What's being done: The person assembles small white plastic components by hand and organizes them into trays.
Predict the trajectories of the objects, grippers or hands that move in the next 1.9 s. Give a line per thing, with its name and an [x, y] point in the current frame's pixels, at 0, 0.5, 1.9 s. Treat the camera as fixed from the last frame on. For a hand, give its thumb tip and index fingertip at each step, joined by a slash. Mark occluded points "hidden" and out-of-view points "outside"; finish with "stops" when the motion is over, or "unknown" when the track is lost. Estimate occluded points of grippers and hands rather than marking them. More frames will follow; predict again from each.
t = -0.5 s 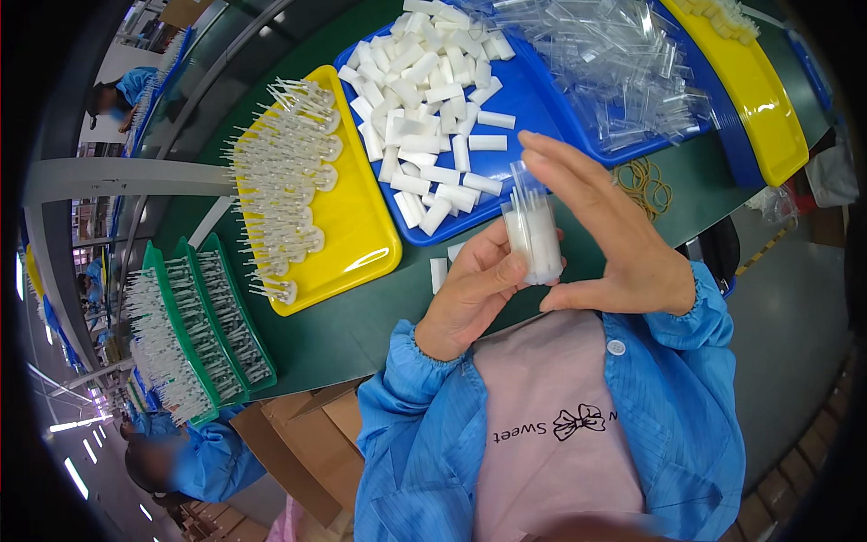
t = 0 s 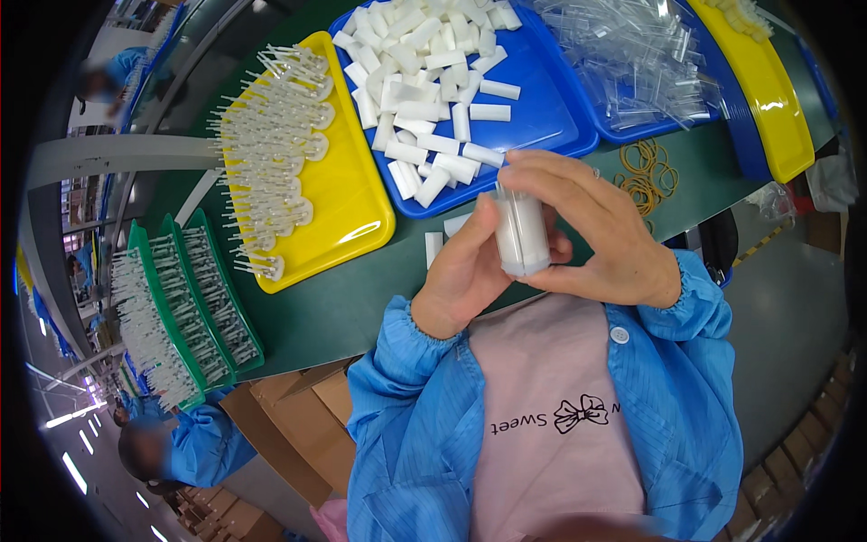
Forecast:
bundle of white plastic parts in clear sleeves: [522, 233] [513, 230] [541, 249]
left hand: [484, 193]/[542, 193] [496, 197]/[538, 201] [579, 284]/[580, 203]
right hand: [534, 267]/[511, 174] [538, 261]/[516, 189] [643, 234]/[649, 233]

